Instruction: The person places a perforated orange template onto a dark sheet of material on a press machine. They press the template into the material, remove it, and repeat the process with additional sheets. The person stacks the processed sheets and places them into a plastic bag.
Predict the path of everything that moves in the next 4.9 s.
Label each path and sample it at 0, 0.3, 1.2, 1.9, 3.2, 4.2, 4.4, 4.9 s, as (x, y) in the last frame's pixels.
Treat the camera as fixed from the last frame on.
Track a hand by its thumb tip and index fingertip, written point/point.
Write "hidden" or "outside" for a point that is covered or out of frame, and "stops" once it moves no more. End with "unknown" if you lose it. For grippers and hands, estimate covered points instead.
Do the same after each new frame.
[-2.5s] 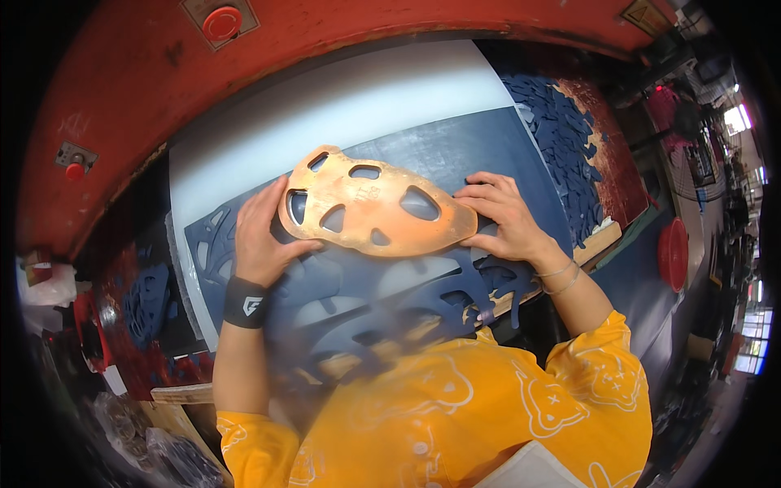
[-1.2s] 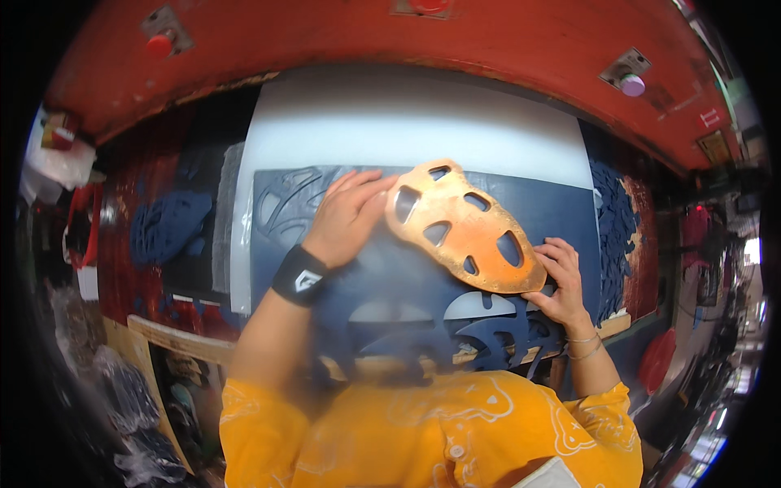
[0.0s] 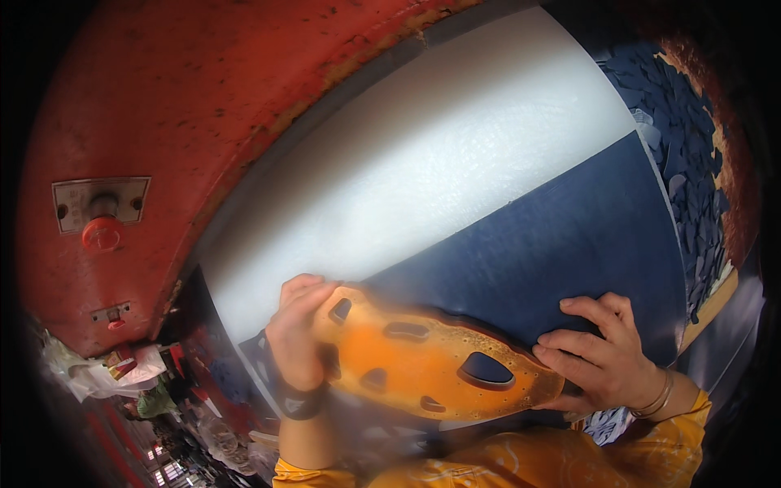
perforated orange template: (427, 356) (416, 388) (394, 422) (403, 413) hidden (282, 276) (282, 276) (349, 427)
large dark blue sheet: (476, 317) (476, 317) (476, 317) (476, 317) (367, 240) (349, 310) (341, 371) (396, 481)
left hand: (312, 318)/(330, 287) (308, 331)/(321, 301) (346, 438)/(280, 395) (345, 425)/(279, 385) (286, 384)/(274, 388) (294, 382)/(287, 390) (327, 426)/(318, 428) (332, 465)/(263, 428)
right hand: (536, 399)/(545, 353) (523, 421)/(531, 377) (498, 461)/(498, 444) (507, 453)/(502, 438) unknown

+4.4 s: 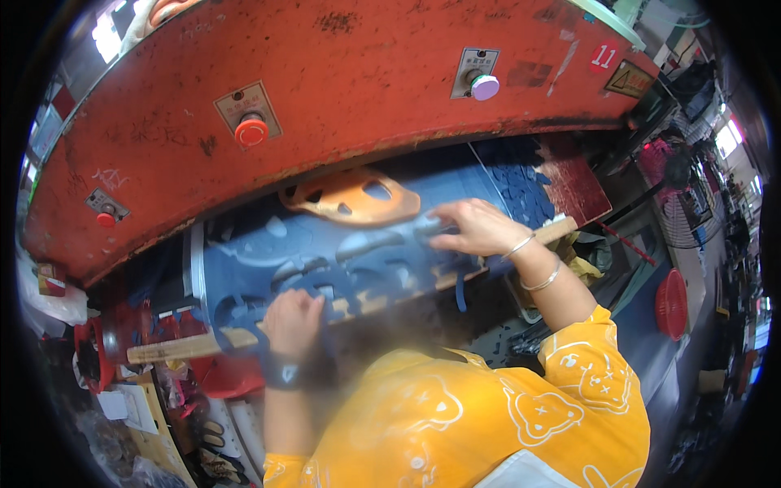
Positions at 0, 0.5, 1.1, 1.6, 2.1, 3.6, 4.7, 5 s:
perforated orange template: (351, 198) (354, 272) (446, 252) (448, 264) (432, 268) (453, 250) (419, 264) (445, 264)
large dark blue sheet: (348, 250) (386, 305) (381, 326) (375, 321) (391, 320) stops
left hand: (321, 297)/(306, 309) (330, 311)/(282, 274) (305, 327)/(312, 312) (370, 334)/(363, 291) (363, 338)/(358, 297) (395, 287)/(379, 233) (376, 292)/(357, 245) (387, 292)/(376, 241)
right hand: (433, 255)/(430, 221) (379, 320)/(347, 267) (467, 284)/(434, 227) (471, 306)/(451, 264) (453, 306)/(434, 270) (489, 299)/(486, 237) (456, 312)/(437, 260) (498, 309)/(505, 253)

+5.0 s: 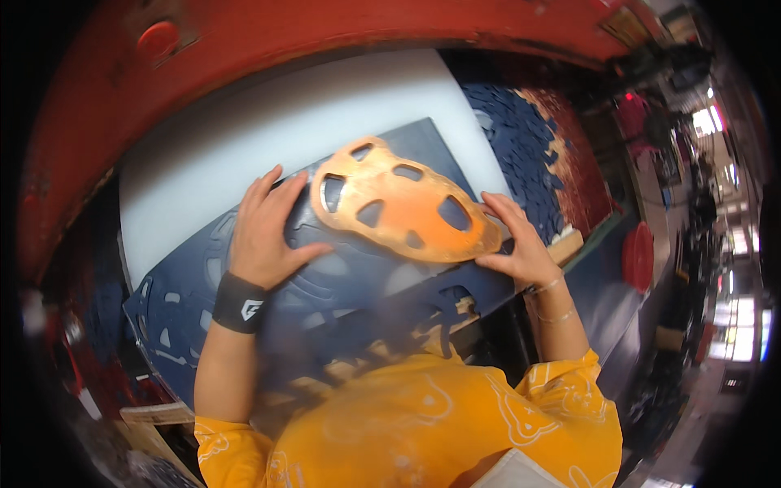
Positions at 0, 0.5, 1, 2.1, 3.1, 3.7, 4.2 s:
perforated orange template: (403, 205) (422, 195) (422, 189) (475, 172) (393, 192) (417, 216) (362, 185)
left hand: (324, 247)/(304, 178) (337, 241)/(320, 166) (331, 232)/(314, 162) (396, 195)/(388, 150) (301, 230)/(292, 164) (285, 226)/(285, 181) (291, 227)/(287, 177)
right hand: (475, 266)/(484, 193) (488, 244)/(497, 197) (491, 232)/(502, 188) (531, 212)/(542, 183) (474, 235)/(490, 191) (447, 225)/(460, 198) (380, 236)/(372, 174)

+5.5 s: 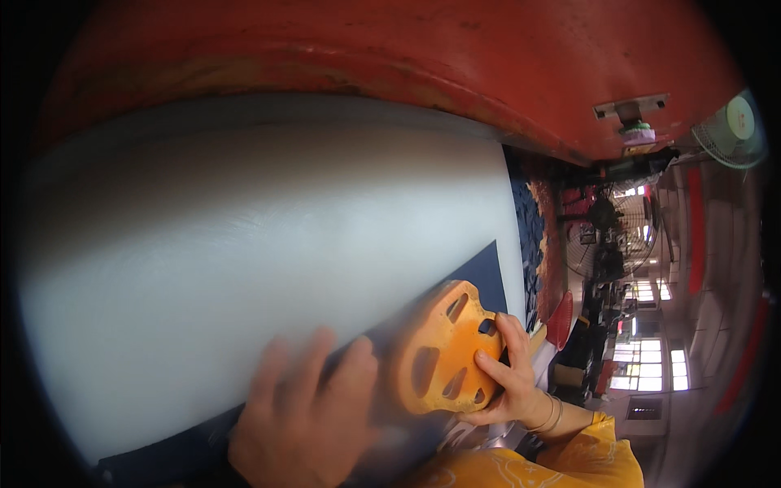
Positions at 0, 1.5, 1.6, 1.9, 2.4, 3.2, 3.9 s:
perforated orange template: (451, 351) (643, 387) (644, 384) (648, 377) (642, 372) (622, 423) (632, 419)
left hand: (362, 416)/(355, 361) (513, 442)/(560, 400) (516, 440)/(557, 400) (528, 427)/(564, 386) (530, 422)/(557, 386) (472, 467)/(478, 449) (476, 466)/(496, 449)
right hand: (455, 410)/(472, 357) (574, 378)/(595, 340) (575, 377)/(596, 339) (595, 363)/(620, 332) (602, 357)/(625, 332) (546, 421)/(571, 384) (589, 393)/(607, 348)

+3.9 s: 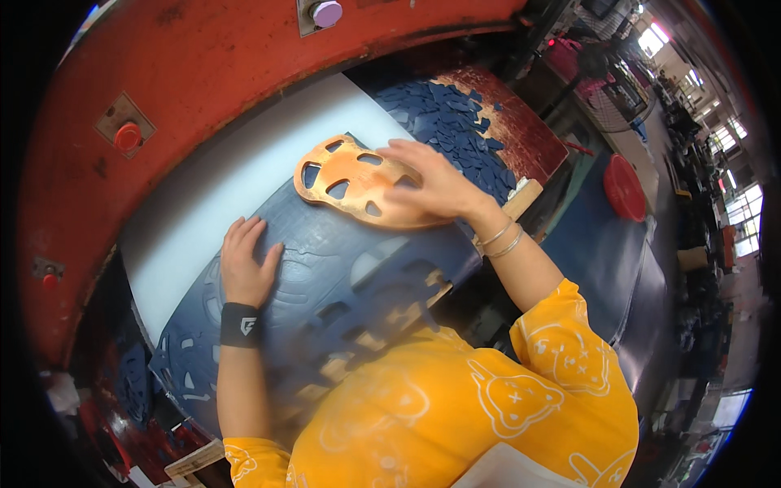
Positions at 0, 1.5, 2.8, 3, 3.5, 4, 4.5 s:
perforated orange template: (366, 185) (309, 222) (391, 129) (416, 128) (446, 155) stops
large dark blue sheet: (320, 281) (320, 281) (319, 307) stops
dark blue cut-out pieces: hidden hidden (245, 293) (266, 293) (193, 310) (210, 314) (199, 312)
left hand: (276, 246)/(261, 220) (246, 259)/(241, 234) (317, 324)/(294, 289) (322, 324)/(301, 292) (174, 320)/(177, 299) (191, 317)/(210, 312) (167, 311)/(188, 301)
right hand: (390, 196)/(382, 152) (342, 260)/(305, 218) (400, 162)/(399, 127) (413, 153)/(417, 121) (226, 347)/(214, 309) (228, 352)/(233, 312) (234, 288)/(243, 290)

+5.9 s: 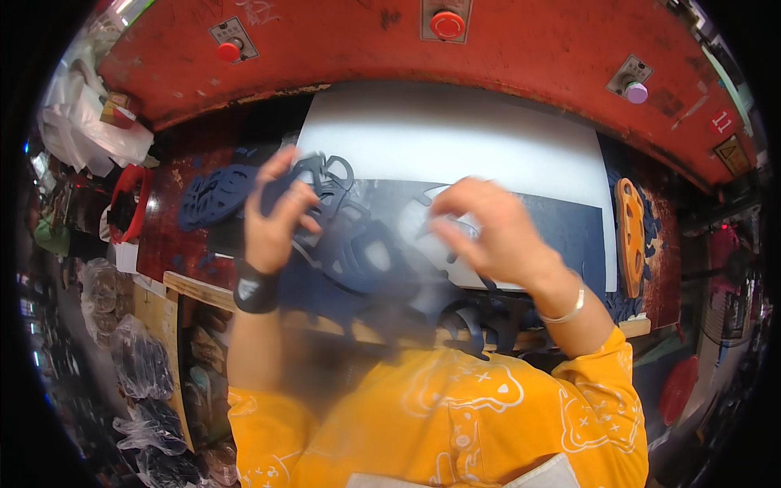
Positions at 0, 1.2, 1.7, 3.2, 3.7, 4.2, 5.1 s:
large dark blue sheet: (421, 262) (421, 262) (421, 262) (476, 245) (570, 361) outside outside
dark blue cut-out pieces: (305, 195) (155, 132) (169, 157) hidden hidden hidden hidden
left hand: (311, 204)/(308, 161) (97, 124)/(110, 91) (129, 136)/(143, 104) (321, 151)/(336, 144) (691, 221)/(694, 200) unknown
right hand: (448, 220)/(452, 208) (371, 247)/(385, 245) (396, 235)/(394, 212) (634, 311)/(628, 317) outside unknown

